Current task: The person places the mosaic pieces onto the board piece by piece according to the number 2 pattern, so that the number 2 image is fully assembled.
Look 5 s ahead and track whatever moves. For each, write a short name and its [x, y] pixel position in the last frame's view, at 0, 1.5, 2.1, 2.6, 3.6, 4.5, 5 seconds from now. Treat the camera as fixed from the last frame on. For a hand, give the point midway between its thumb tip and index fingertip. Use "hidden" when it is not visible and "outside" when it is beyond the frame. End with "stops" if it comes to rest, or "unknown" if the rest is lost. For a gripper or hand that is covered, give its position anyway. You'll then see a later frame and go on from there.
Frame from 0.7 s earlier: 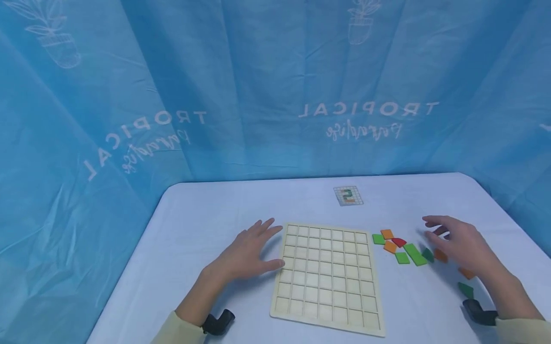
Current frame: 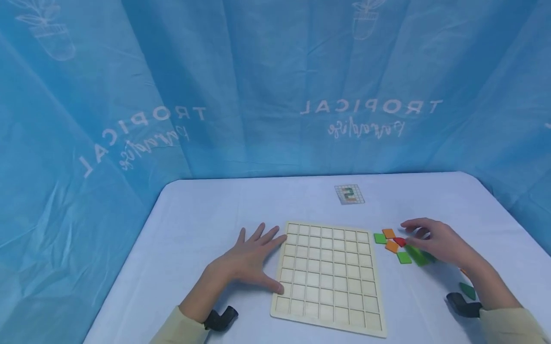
orange square tile: [388, 233] [388, 233] [390, 234] [391, 233] [368, 231] [347, 234] [331, 234]
right hand: [395, 233] [381, 232] [382, 235] [381, 234] [359, 231] [338, 234] [324, 234]

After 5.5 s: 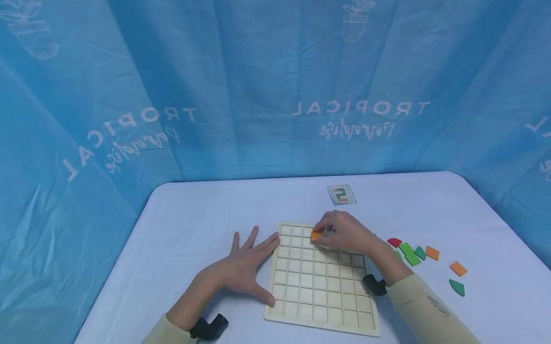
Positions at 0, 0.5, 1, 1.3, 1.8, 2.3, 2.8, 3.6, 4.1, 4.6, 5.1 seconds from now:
right hand: [308, 237] [303, 241] [300, 243] [299, 244] [305, 240] [322, 239] [337, 237] [357, 235] [366, 234] [378, 232] [379, 234]

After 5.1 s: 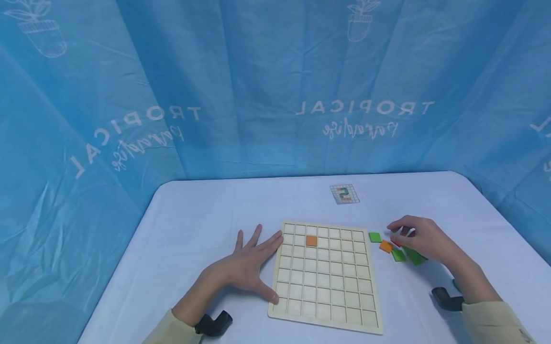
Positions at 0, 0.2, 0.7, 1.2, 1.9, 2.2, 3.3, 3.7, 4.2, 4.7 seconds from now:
light green square tile: [375, 237] [375, 237] [375, 237] [375, 237] [373, 236] [370, 235] [338, 234] [332, 236] [326, 241] [324, 242]
right hand: [382, 233] [379, 234] [369, 235] [366, 237] [364, 237] [361, 235] [330, 233] [323, 237] [317, 242] [316, 242]

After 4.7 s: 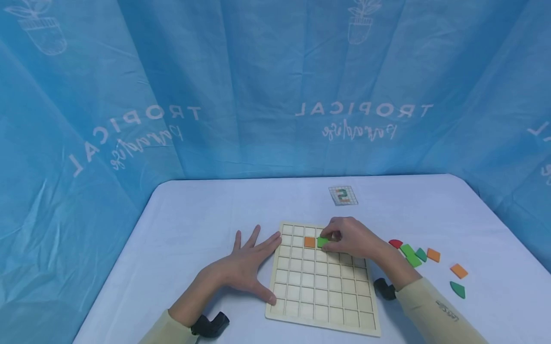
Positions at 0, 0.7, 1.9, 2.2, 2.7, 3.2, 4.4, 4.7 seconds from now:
right hand: [315, 243] [313, 245] [343, 235] [352, 235] [372, 234] [385, 236] [403, 241] [407, 247]

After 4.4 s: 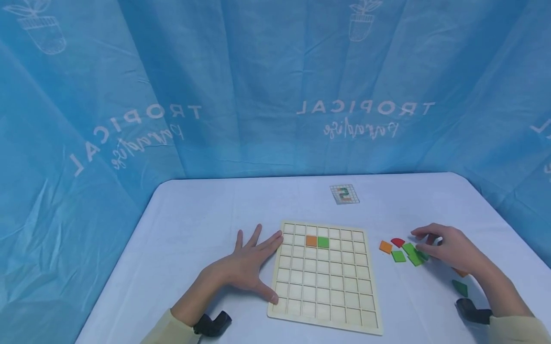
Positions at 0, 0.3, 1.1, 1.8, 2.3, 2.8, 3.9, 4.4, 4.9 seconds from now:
dark green quarter-circle tile: [423, 253] [423, 253] [424, 251] [421, 247] [408, 243] [396, 242] [365, 238] [353, 240] [344, 241]
right hand: [405, 240] [409, 245] [412, 252] [411, 247] [397, 242] [385, 240] [356, 238] [344, 240] [334, 243]

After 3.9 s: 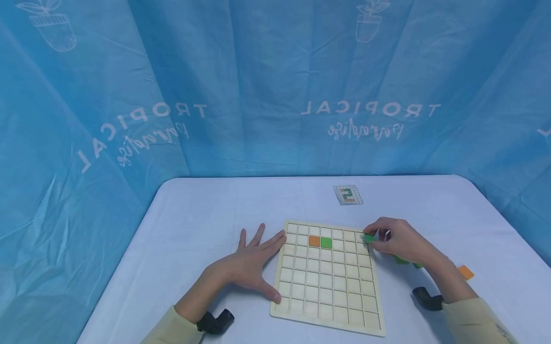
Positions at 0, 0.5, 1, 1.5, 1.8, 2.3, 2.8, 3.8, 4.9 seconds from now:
dark green quarter-circle tile: [368, 239] [356, 240] [347, 242] [339, 243] stops
right hand: [360, 239] [347, 241] [337, 243] [330, 243] [328, 245] [331, 245] [344, 236] [378, 241] [391, 257]

